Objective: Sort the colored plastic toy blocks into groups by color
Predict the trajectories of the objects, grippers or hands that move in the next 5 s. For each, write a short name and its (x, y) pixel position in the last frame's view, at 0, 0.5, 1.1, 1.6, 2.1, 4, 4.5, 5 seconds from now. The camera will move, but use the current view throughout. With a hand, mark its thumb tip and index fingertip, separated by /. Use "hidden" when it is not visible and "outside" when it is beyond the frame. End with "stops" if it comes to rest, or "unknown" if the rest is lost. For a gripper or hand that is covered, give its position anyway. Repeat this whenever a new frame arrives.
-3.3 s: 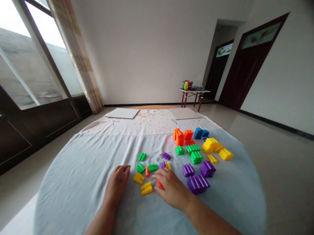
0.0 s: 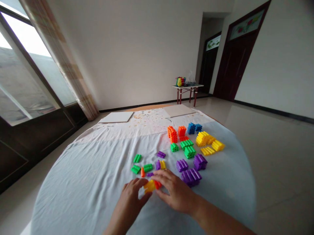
long yellow toy block: (150, 186) (205, 148) (207, 149) stops
green toy block: (136, 170) (136, 170) (136, 170) (137, 170) (145, 167) (185, 142) stops
left hand: (148, 192)/(149, 185) (144, 174)/(142, 167) (132, 175)/(132, 172) (133, 174)/(138, 167) (143, 170)/(146, 163) (186, 143)/(184, 138) (183, 136)/(179, 131) (138, 154)/(136, 154)
right hand: (158, 190)/(149, 180) (207, 154)/(205, 148) (206, 151)/(207, 148) (168, 200)/(162, 199) (166, 195)/(162, 194) unknown

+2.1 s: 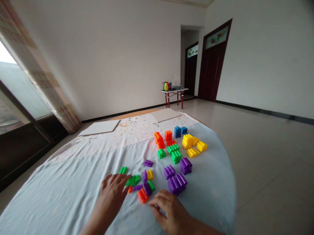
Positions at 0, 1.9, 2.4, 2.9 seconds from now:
green toy block: (130, 181) (172, 147) stops
left hand: (128, 185)/(132, 176) (173, 148)/(170, 143) (169, 141)/(165, 136) (123, 167)/(121, 167)

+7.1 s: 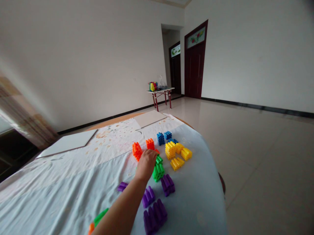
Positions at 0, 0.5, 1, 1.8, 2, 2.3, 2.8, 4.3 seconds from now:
green toy block: (159, 159) (159, 159) (159, 159) (157, 157) (155, 154) (156, 157) (156, 159) hidden
long green toy block: hidden (153, 160) (148, 164) stops
left hand: (158, 155)/(160, 157) (156, 157)/(158, 157) (88, 204)/(88, 199) (80, 213)/(85, 208) stops

